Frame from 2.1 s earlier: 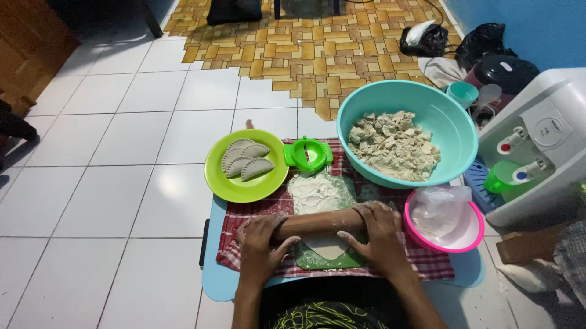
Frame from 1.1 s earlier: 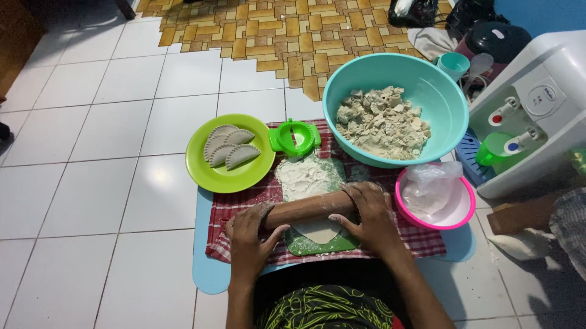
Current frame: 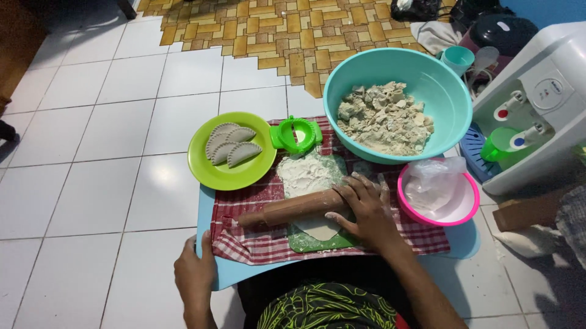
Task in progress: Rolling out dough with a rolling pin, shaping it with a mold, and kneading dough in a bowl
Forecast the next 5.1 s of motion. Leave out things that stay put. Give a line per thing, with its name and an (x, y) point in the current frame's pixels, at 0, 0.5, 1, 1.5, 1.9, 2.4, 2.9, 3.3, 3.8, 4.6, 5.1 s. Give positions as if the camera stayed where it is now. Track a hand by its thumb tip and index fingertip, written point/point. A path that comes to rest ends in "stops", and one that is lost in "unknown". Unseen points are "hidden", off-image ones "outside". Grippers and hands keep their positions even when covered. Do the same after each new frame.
wooden rolling pin: (307, 206) (306, 205) (307, 204) (307, 204) (307, 204) (303, 200) (306, 199) (308, 189) (315, 198) (312, 213) (313, 221)
left hand: (205, 233)/(200, 242) (204, 231)/(198, 244) (287, 215)/(273, 198) (292, 217)/(277, 200) (293, 217)/(277, 201) (273, 205)/(265, 194) (294, 215)/(281, 191) (298, 204)/(280, 183) (304, 212)/(291, 187) (283, 226)/(265, 207) (280, 228)/(273, 209)
right hand: (328, 217)/(338, 186) (328, 214)/(336, 185) (327, 216)/(335, 186) (330, 215)/(333, 185) (329, 214)/(333, 186) (332, 203)/(336, 179) (332, 205)/(337, 181) (332, 196)/(334, 169) (342, 210)/(344, 183) (342, 230)/(349, 196) (339, 233)/(344, 201)

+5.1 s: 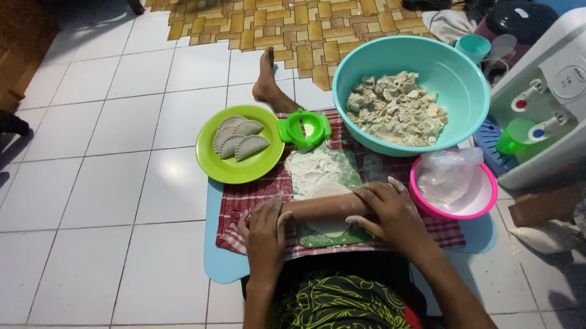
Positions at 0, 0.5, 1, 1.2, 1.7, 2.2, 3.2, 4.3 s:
wooden rolling pin: (322, 208) (329, 227) (325, 197) (327, 188) (329, 192) (325, 183) (257, 206) (252, 207)
flattened piece of dough: (330, 194) (330, 194) (330, 194) (330, 194) (330, 194) (330, 194) (332, 195) (330, 211)
left hand: (289, 216)/(281, 196) (308, 245)/(285, 220) (300, 198)/(291, 179) (307, 186)/(303, 173) (316, 205)/(310, 186) (317, 193)/(303, 180) (261, 220)/(242, 203) (336, 201)/(339, 174)
right hand: (350, 220)/(355, 188) (366, 242)/(361, 207) (354, 200)/(353, 175) (351, 179)/(349, 162) (356, 203)/(352, 177) (342, 191)/(345, 168) (345, 205)/(355, 178) (341, 198)/(341, 176)

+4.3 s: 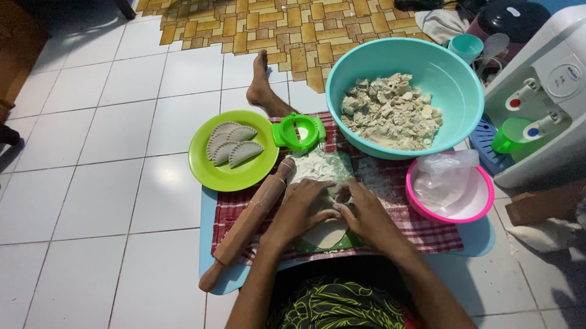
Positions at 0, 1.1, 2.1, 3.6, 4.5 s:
flattened piece of dough: (324, 228) (321, 235) (324, 224) (328, 199) (339, 210)
green dumpling mold: (299, 133) (280, 135) (329, 194) (330, 231) (331, 238)
left hand: (332, 213)/(335, 186) (333, 218)/(332, 214) (329, 209)/(330, 203) (298, 211)/(301, 192) (304, 230)/(304, 197)
right hand: (337, 210)/(337, 187) (295, 120)/(286, 108) (338, 225)/(336, 214) (357, 181)/(351, 170) (372, 205)/(372, 183)

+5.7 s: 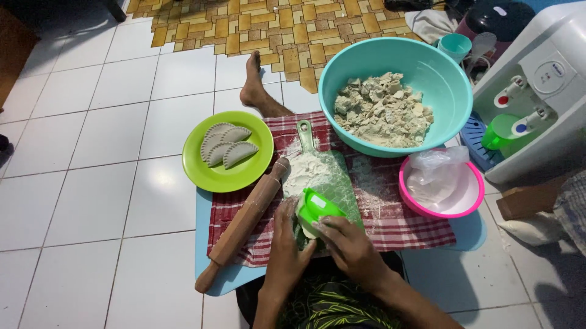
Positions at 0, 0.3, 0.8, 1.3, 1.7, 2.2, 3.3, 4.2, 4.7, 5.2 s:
flattened piece of dough: (309, 228) (308, 225) (322, 221) (323, 224) hidden hidden hidden hidden hidden hidden
green dumpling mold: (320, 211) (318, 210) (320, 200) (320, 202) (319, 211) (323, 221) (323, 223) stops
left hand: (315, 244)/(295, 199) (319, 231)/(304, 193) (309, 218)/(312, 207) (315, 215)/(312, 211) (316, 230)/(313, 220) (312, 251)/(312, 228) (314, 243)/(312, 221) (314, 247)/(314, 216) (311, 253)/(313, 219) (315, 255)/(314, 217)
right hand: (323, 239)/(318, 225) (326, 234)/(319, 224) (334, 220)/(333, 210) (332, 217)/(330, 212) (330, 238)/(329, 216) (338, 245)/(333, 224) (338, 248)/(330, 220) (337, 247)/(326, 220) (338, 251)/(325, 224) (341, 248)/(329, 212)

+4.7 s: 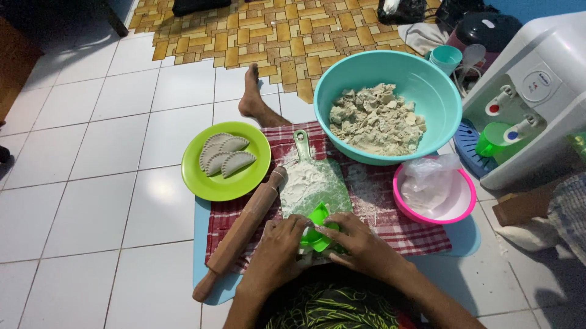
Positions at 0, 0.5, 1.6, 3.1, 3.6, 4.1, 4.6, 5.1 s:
flattened piece of dough: hidden hidden (316, 217) (316, 214) (304, 208) (291, 208) (273, 208) (277, 205)
green dumpling mold: (318, 229) (318, 230) (314, 211) (313, 210) (318, 212) (313, 211) (312, 209) (312, 202)
left hand: (305, 257)/(307, 224) (310, 259)/(308, 222) (312, 229)/(301, 200) (308, 223)/(303, 201) (306, 227)/(303, 201) (297, 214)/(300, 203) (275, 213)/(282, 203) (284, 215)/(283, 205)
right hand: (332, 255)/(318, 228) (335, 252)/(323, 216) (329, 224)/(325, 197) (344, 214)/(343, 209) (312, 197)/(308, 192) (317, 227)/(312, 195) (318, 196)/(318, 190) (328, 188)/(325, 176)

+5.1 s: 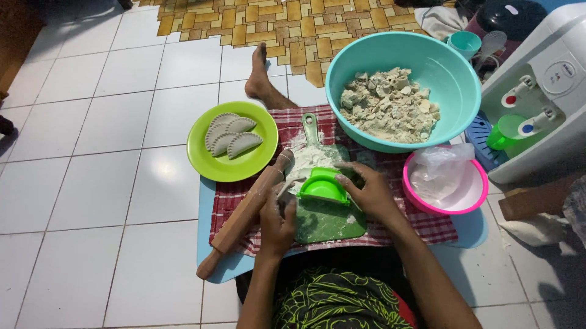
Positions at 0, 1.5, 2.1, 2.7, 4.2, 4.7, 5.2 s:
flattened piece of dough: (287, 189) (310, 192) (302, 178) (306, 188) (313, 186) (321, 181) (321, 182)
left hand: (295, 199)/(293, 190) (304, 195)/(310, 183) (292, 180)/(299, 169) (318, 185)/(312, 179) (315, 192)/(311, 180) (318, 189)/(316, 179) (315, 184)/(315, 176)
right hand: (340, 174)/(337, 162) (320, 202)/(315, 182) (321, 195)/(313, 186) (322, 201)/(316, 184) (321, 191)/(319, 172) (328, 185)/(325, 177) (332, 187)/(326, 173)

